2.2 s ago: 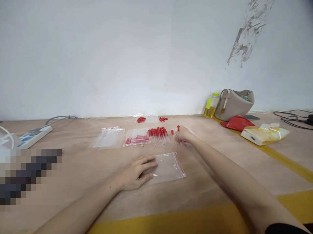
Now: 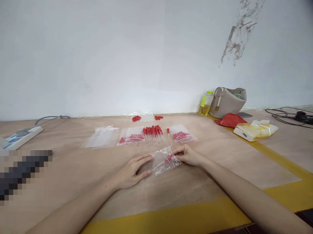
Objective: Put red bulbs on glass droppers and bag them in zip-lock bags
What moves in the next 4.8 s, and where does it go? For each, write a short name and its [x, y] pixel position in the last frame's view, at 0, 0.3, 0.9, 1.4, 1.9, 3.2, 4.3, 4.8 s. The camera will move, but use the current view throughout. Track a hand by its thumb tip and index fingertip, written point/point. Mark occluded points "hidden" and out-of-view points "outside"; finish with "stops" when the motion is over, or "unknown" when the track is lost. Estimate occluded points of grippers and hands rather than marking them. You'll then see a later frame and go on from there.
glass dropper with red bulb: [169, 135] [169, 135] [177, 138] [183, 141] [172, 157] [163, 164] stops
glass dropper with red bulb: hidden hidden hidden hidden hidden hidden [172, 153] [162, 160]
left hand: [150, 172]/[155, 158] [150, 172]/[156, 162] [149, 173]/[157, 168] [149, 173]/[157, 167] [149, 172]/[156, 159] [149, 173]/[156, 164] [149, 172]/[156, 159] [149, 172]/[156, 159]
right hand: [172, 160]/[170, 161] [179, 157]/[181, 160] [167, 135]/[167, 132] [183, 133]/[186, 129] [178, 155]/[180, 153] unknown

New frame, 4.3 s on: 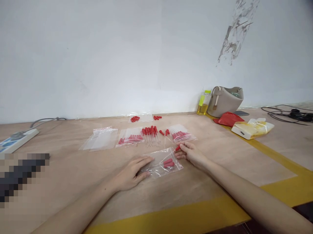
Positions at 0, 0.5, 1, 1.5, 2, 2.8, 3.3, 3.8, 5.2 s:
glass dropper with red bulb: [172, 153] [162, 160] stops
glass dropper with red bulb: hidden hidden hidden [168, 134] [180, 144] [159, 157] stops
glass dropper with red bulb: [169, 136] [169, 136] [169, 136] [169, 136] [169, 136] [169, 136] [175, 138] [182, 140] [163, 157]
right hand: [178, 145]/[179, 146] [171, 156]/[168, 153] [171, 136]/[172, 136] [169, 128]/[169, 127] [182, 137]/[184, 135] [173, 146]/[172, 148] [162, 135]/[162, 132] [183, 135]/[185, 129] [170, 154]/[170, 152]

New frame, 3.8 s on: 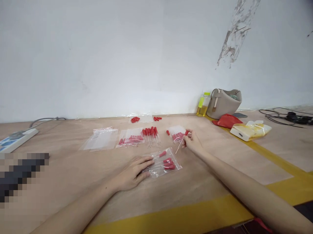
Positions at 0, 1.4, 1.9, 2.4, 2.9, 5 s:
clear zip-lock bag: [162, 163] [161, 164] [162, 162] [162, 163] [162, 163] [175, 135]
glass dropper with red bulb: [182, 141] [164, 158] [161, 159] [161, 159] [161, 159] hidden
glass dropper with red bulb: [170, 136] [170, 136] [170, 135] [175, 136] [182, 143] [199, 141]
left hand: [149, 173]/[157, 162] [149, 173]/[157, 162] [149, 174]/[157, 163] [149, 173]/[157, 164] [149, 172]/[157, 164] [110, 136]/[111, 131]
right hand: [183, 136]/[185, 130] [170, 155]/[170, 153] [170, 135]/[170, 132] [175, 131]/[174, 126] [183, 139]/[186, 135] [188, 129]/[191, 131]

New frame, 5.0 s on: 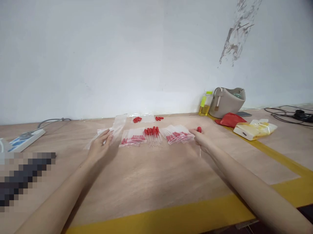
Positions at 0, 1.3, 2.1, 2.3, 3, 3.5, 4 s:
clear zip-lock bag: [114, 129] hidden [162, 161] stops
glass dropper with red bulb: [200, 140] [182, 147] [172, 157] [171, 156] [163, 163] stops
right hand: [189, 129]/[192, 131] [182, 142]/[185, 142] [179, 159]/[175, 155] [179, 158]/[175, 155] [169, 158]/[167, 161] [162, 133]/[163, 130] [165, 132]/[166, 126]

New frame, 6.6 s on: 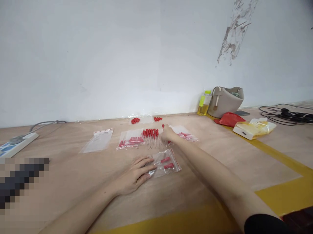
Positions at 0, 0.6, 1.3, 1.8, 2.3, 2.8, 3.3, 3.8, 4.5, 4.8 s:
glass dropper with red bulb: [164, 133] [183, 146] [167, 157] [161, 160] stops
glass dropper with red bulb: hidden hidden hidden hidden [159, 135] [183, 140] [177, 150] [172, 159] [163, 165] [164, 167]
right hand: [163, 135]/[164, 127] [180, 143]/[185, 136] [174, 157]/[172, 147] [170, 139]/[169, 138] [157, 131]/[158, 128] [183, 135]/[186, 131] [180, 145]/[183, 144] [179, 158]/[178, 156] [171, 160]/[172, 163] [173, 162]/[174, 162]

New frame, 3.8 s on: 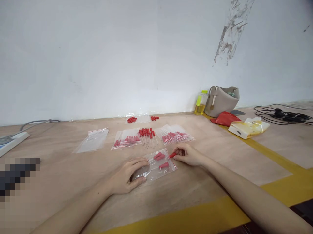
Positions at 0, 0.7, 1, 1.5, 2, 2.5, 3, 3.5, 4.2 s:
glass dropper with red bulb: [167, 159] [157, 165] stops
glass dropper with red bulb: hidden hidden hidden hidden hidden [175, 137] [176, 148] [168, 158] [158, 164]
left hand: [144, 179]/[151, 164] [144, 178]/[151, 163] [144, 178]/[152, 167] [144, 177]/[151, 168] [142, 170]/[146, 172] [142, 170]/[148, 171] [145, 175]/[150, 169] [145, 177]/[150, 165] [146, 178]/[152, 163]
right hand: [175, 157]/[174, 156] [167, 159]/[167, 163] [168, 162]/[169, 162] [170, 153]/[172, 154] [155, 139]/[156, 131] [174, 134]/[177, 125] [178, 143]/[181, 141] [172, 156]/[173, 154] [164, 156]/[168, 158]

